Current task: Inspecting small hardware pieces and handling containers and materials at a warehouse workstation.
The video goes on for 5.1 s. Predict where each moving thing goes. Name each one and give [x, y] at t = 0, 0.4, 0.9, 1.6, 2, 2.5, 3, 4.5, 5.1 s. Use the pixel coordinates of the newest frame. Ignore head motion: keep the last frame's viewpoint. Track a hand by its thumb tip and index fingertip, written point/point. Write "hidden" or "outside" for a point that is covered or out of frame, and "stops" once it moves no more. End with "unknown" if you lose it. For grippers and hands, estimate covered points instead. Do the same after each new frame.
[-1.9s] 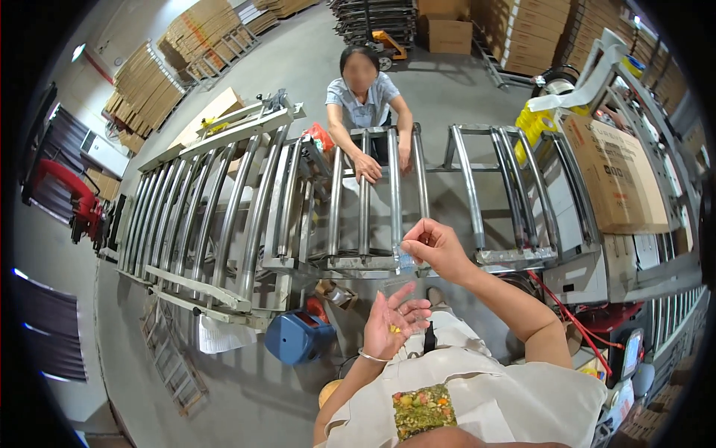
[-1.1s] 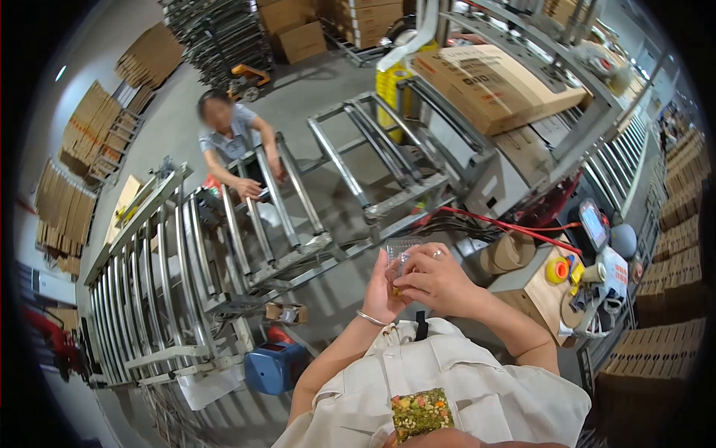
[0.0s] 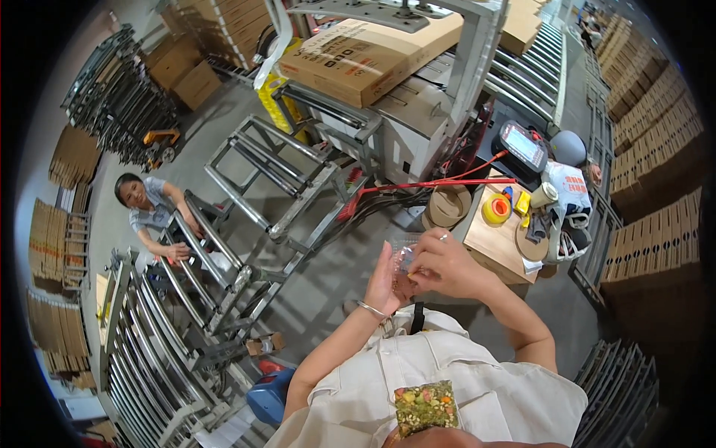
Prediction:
square green seed snack bar: [426, 408] [426, 408] [426, 408] [426, 408] [426, 408] [440, 309] [396, 352] [351, 291] [243, 282]
clear plastic tray: [403, 256] [426, 249] [480, 247] [497, 244] [506, 240] stops
small blue and white sachet: [404, 260] [427, 255] [479, 249] [499, 245] [507, 239] stops
small yellow snack crumb: [402, 284] [448, 270] [493, 299] hidden hidden hidden hidden hidden hidden
left hand: [385, 243]/[419, 246] [414, 235]/[439, 245] [480, 241]/[483, 247] [494, 242]/[490, 233] [522, 182]/[531, 187] [433, 397]/[538, 304] outside [406, 320]/[467, 269] [275, 297]/[290, 255]
right hand: [419, 276]/[419, 269] [449, 280]/[454, 274] [493, 303]/[497, 302] [525, 306]/[529, 305] [512, 273]/[514, 271] unknown

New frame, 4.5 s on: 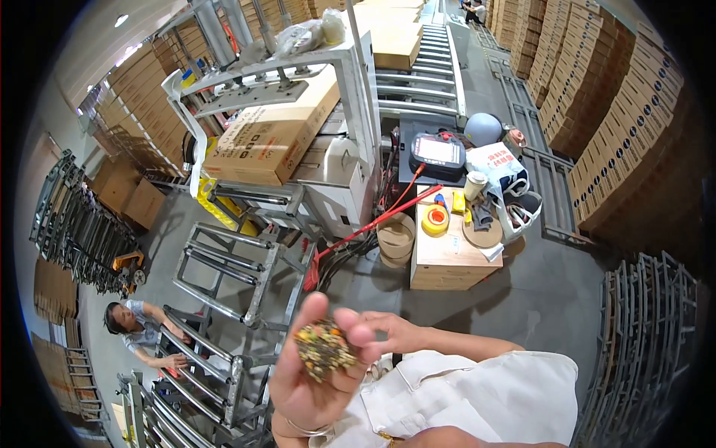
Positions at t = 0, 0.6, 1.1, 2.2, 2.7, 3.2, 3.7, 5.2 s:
square green seed snack bar: [324, 348] [235, 367] [239, 390] [239, 379] [235, 360] [231, 341] [239, 323] [265, 339]
small yellow snack crumb: hidden hidden hidden [478, 353] [479, 383] hidden hidden hidden
left hand: [279, 344]/[310, 296] [230, 361]/[230, 328] [240, 383]/[234, 356] [243, 377]/[239, 350] unknown
right hand: [365, 348]/[364, 344] [368, 350]/[367, 347] [375, 349]/[373, 347] [481, 354]/[470, 353] [480, 384]/[472, 385] [437, 424]/[416, 429] [427, 244]/[425, 242] [457, 225]/[454, 216]

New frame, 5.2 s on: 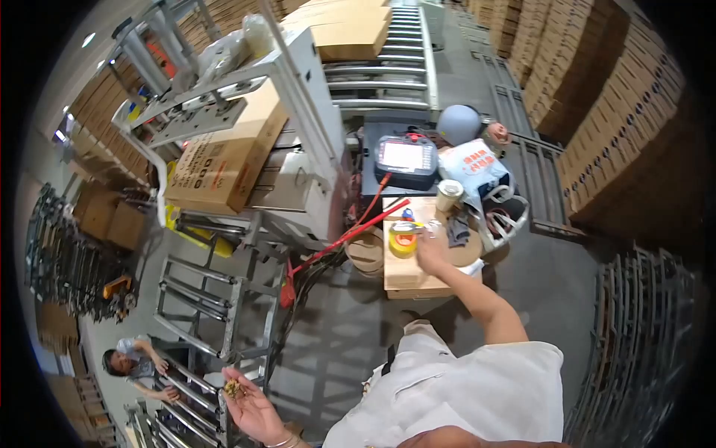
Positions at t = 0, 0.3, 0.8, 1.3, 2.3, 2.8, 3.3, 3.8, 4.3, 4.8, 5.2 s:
square green seed snack bar: [234, 390] [220, 435] outside outside outside outside outside outside outside hidden hidden
yellow foil snack wrapper: [407, 227] [369, 277] [274, 377] [249, 427] [286, 437] stops
left hand: [223, 395]/[223, 373] [213, 439]/[210, 419] outside outside outside outside outside outside outside unknown
right hand: [421, 248]/[417, 238] [389, 290]/[385, 279] [304, 368]/[292, 362] [265, 413]/[253, 411] [288, 431]/[289, 429] [289, 436]/[289, 434] [289, 432]/[291, 430] [284, 400]/[287, 397] [268, 385]/[271, 384] [269, 385]/[272, 385] [278, 394]/[281, 392]

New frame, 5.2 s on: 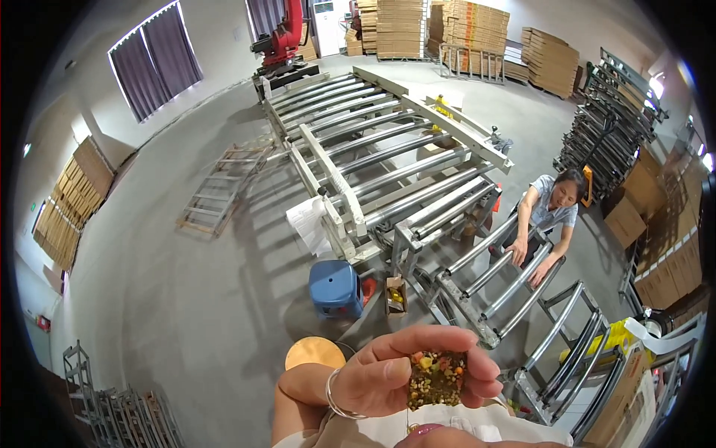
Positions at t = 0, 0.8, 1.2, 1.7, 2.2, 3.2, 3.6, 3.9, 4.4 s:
square green seed snack bar: [435, 379] [434, 413] hidden hidden hidden hidden hidden hidden hidden
left hand: [387, 369]/[472, 327] [408, 417]/[502, 407] [445, 351]/[524, 361] [480, 340]/[498, 325] [430, 364]/[428, 370] outside outside outside [420, 444]/[417, 442]
right hand: [449, 370]/[448, 372] [444, 372]/[442, 375] [444, 369]/[443, 373] [430, 345]/[423, 346] [466, 398]/[459, 376] outside outside outside outside

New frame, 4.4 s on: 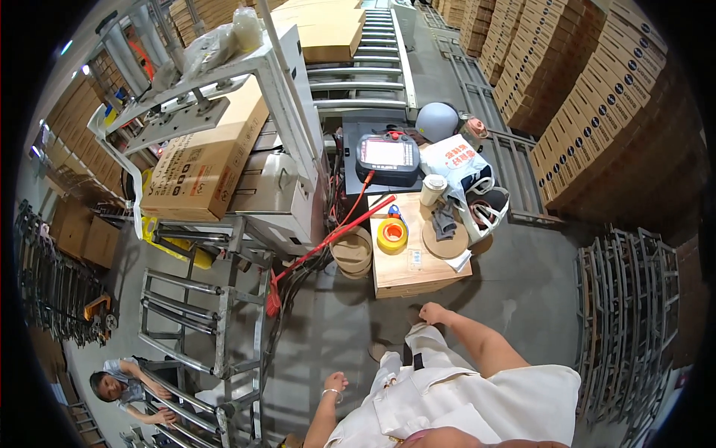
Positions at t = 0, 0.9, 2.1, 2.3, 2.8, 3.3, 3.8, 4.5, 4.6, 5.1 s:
clear plastic tray: [416, 259] [416, 266] [418, 226] [415, 221] [415, 221] [420, 236] [415, 283] [417, 295] stops
small blue and white sachet: [416, 256] [416, 256] [418, 218] [414, 211] [413, 210] [417, 227] [416, 274] [417, 289] stops
left hand: [343, 374]/[344, 374] [362, 379]/[363, 379] [378, 372]/[379, 372] [383, 375]/[383, 375] [394, 368]/[396, 368] [398, 341]/[394, 340] [403, 286]/[402, 281] [402, 302]/[400, 301] stops
right hand: [421, 315]/[423, 318] [418, 279]/[416, 281] [427, 235]/[425, 237] [423, 231]/[420, 231] [428, 230]/[425, 231] [433, 243]/[432, 244] [422, 274]/[423, 277] [424, 284]/[423, 286] stops

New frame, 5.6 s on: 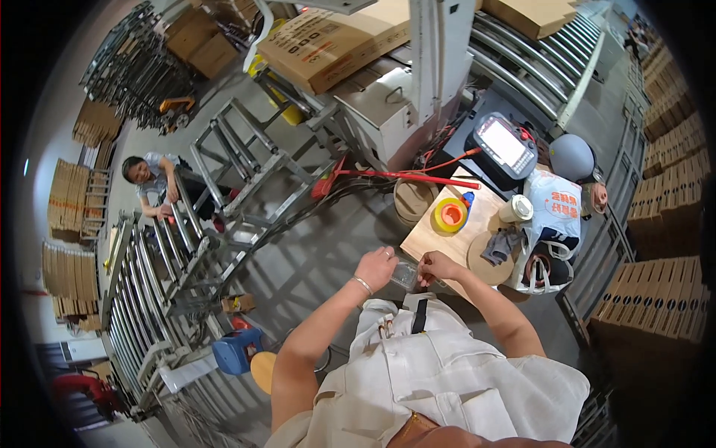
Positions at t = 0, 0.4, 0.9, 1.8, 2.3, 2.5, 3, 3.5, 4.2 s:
clear plastic tray: [405, 274] [355, 271] [280, 310] [236, 307] [232, 307] [232, 307] hidden hidden hidden
small blue and white sachet: [363, 271] [323, 265] [254, 334] [252, 346] [250, 340] [241, 344] [201, 337] [229, 311] [448, 269]
left hand: [393, 265]/[392, 263] [318, 269]/[321, 271] [251, 337]/[256, 336] [252, 347]/[255, 348] [249, 343]/[251, 342] [240, 347]/[242, 346] [198, 339]/[201, 337] [229, 318]/[233, 318] [354, 307]/[355, 303]
right hand: [422, 269]/[421, 270] [376, 266]/[377, 269] [290, 302]/[292, 304] [238, 300]/[240, 304] [250, 315]/[254, 313] [251, 328]/[255, 330] [196, 331]/[195, 325] [228, 307]/[230, 294] [448, 269]/[455, 264]

